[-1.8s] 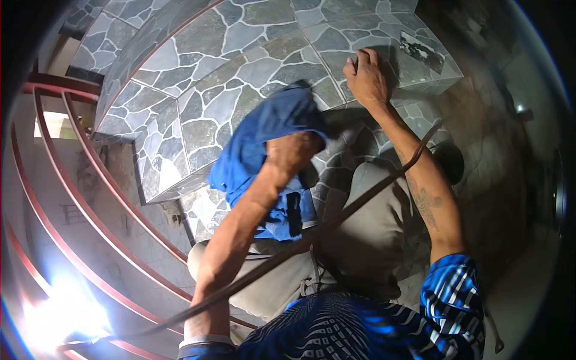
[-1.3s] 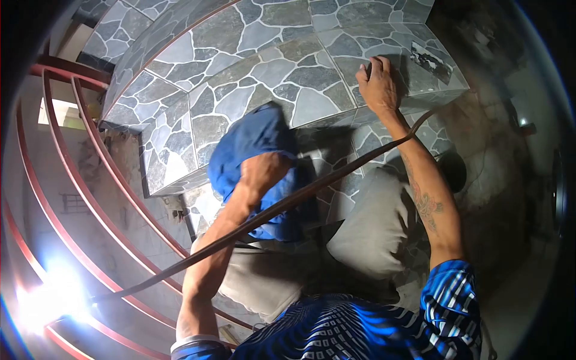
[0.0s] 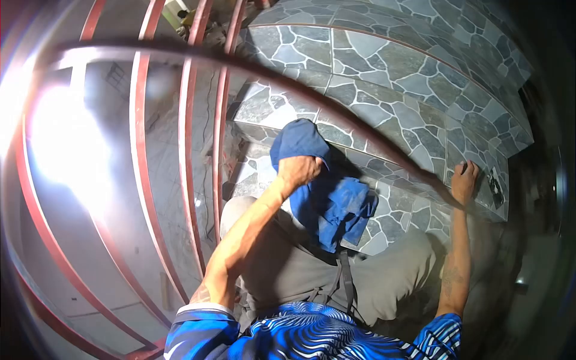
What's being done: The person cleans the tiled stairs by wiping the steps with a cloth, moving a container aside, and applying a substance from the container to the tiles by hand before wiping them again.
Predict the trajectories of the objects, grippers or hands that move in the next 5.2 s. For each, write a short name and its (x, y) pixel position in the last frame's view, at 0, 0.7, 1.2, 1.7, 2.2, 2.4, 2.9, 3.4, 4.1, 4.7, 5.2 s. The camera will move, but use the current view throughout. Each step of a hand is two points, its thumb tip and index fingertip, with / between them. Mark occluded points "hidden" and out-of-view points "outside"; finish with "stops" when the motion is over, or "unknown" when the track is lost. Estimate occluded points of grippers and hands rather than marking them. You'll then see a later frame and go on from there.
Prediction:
blue cloth: (322, 187) (320, 185) (314, 182) (317, 180) (318, 179) (322, 177) (324, 178) (314, 185) (309, 186) (299, 191) (283, 199)
left hand: (317, 158)/(313, 159) (319, 150)/(317, 153) (279, 129)/(275, 128) (274, 129)/(271, 127) (281, 123)/(283, 123) (285, 121)/(287, 121) (290, 122)/(292, 122) (286, 129)/(291, 131) (248, 152)/(261, 144) (268, 164)/(267, 154) (257, 188)/(244, 176)
right hand: (462, 162)/(468, 160) (463, 164)/(469, 160) (464, 165)/(469, 162) (463, 163)/(469, 160) (445, 141)/(447, 133) (446, 139)/(447, 132) (445, 139)/(446, 133) (449, 139)/(450, 132) (423, 149)/(429, 147) (415, 141)/(423, 145) (412, 148)/(418, 146)

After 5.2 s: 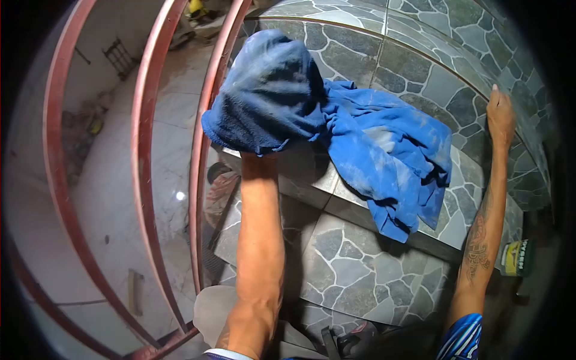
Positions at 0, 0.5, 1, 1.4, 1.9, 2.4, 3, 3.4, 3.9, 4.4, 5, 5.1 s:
blue cloth: (337, 126) (340, 161) (341, 195) (325, 162) (335, 168) (338, 165) (341, 165) (335, 167) (339, 166) (331, 162) stops
right hand: (494, 88)/(494, 93) (417, 164)/(437, 117) (347, 256)/(357, 244) (403, 210)/(407, 193) (390, 197)/(402, 173) (389, 197)/(400, 174) (390, 196)/(401, 173) (390, 196)/(401, 171) (391, 196)/(401, 171) (390, 196)/(400, 171) (389, 194)/(400, 167) (388, 192)/(399, 166)

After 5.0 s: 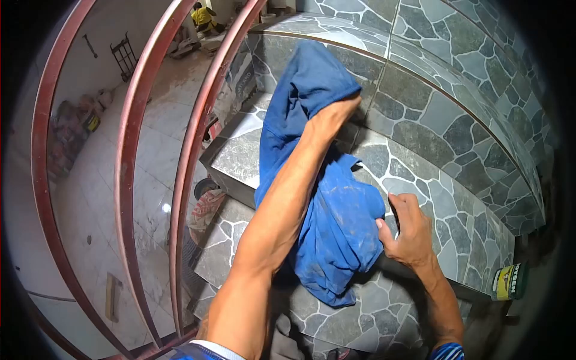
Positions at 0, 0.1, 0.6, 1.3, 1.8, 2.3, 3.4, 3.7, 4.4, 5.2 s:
blue cloth: (326, 187) (322, 187) (334, 198) (327, 193) (338, 203) (330, 198) (325, 195) (316, 192) stops
left hand: (348, 82)/(346, 79) (348, 82)/(349, 84) (366, 93)/(362, 94) (361, 109)/(362, 105) (370, 137)/(378, 127) (364, 124)/(367, 116) (344, 98)/(341, 99) (332, 92)/(328, 87) (334, 79)/(329, 68) (336, 99)/(333, 100)

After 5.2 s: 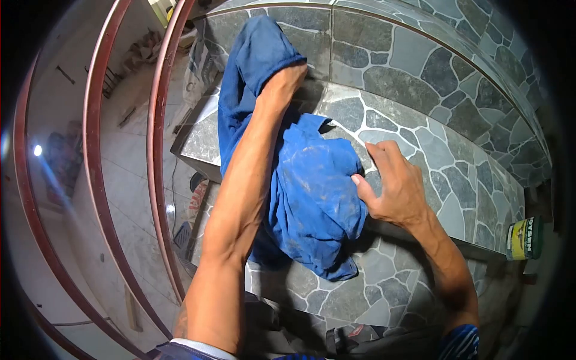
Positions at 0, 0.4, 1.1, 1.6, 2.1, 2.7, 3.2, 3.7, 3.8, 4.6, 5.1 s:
blue cloth: (292, 162) (318, 173) (323, 179) (328, 202) (471, 158) (413, 205) (406, 183) (405, 201) (408, 194) (408, 195) (411, 190)
left hand: (293, 60)/(290, 62) (366, 84)/(365, 60) (374, 66)/(379, 73) (457, 126)/(445, 119) unknown
right hand: (358, 181)/(372, 148) (360, 183)/(372, 148) (381, 168)/(379, 146) (448, 145)/(427, 122) unknown

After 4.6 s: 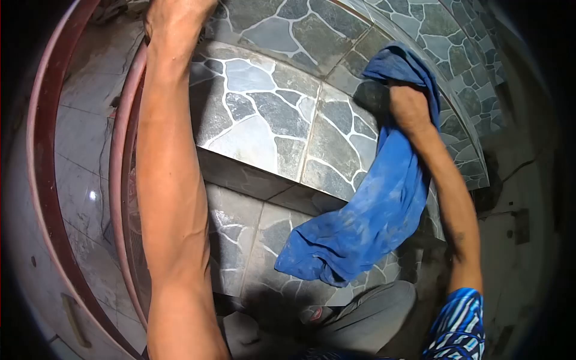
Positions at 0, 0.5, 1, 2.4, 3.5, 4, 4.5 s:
blue cloth: (383, 193) (381, 189) (378, 189) (369, 182) (369, 184) (375, 185) (362, 180)
right hand: (386, 95)/(384, 86) (367, 83)/(361, 73) (366, 80)/(360, 74) (349, 81)/(345, 66) (361, 78)/(358, 68) (390, 72)/(391, 72) (351, 78)/(354, 81)

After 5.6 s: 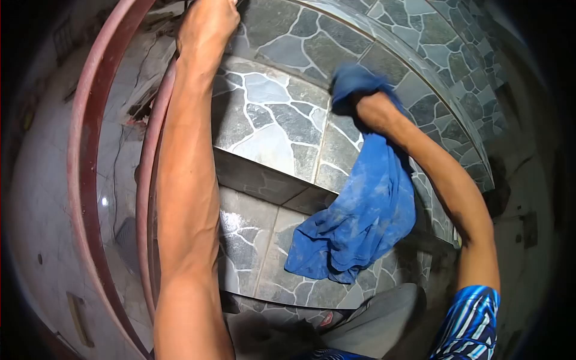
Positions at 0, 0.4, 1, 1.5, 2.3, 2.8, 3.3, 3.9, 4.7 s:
blue cloth: (373, 193) (377, 194) (393, 192) (394, 173) (392, 172) (395, 179) (391, 164) (391, 165) (389, 177)
left hand: (225, 0)/(218, 0) outside outside outside outside outside stops
right hand: (361, 99)/(361, 96) (379, 103)/(372, 88) (419, 92)/(421, 87) (398, 52)/(398, 46) (391, 45)/(389, 37) (407, 58)/(406, 50) (397, 50)/(396, 45) (393, 46)/(394, 44) (411, 65)/(413, 56)

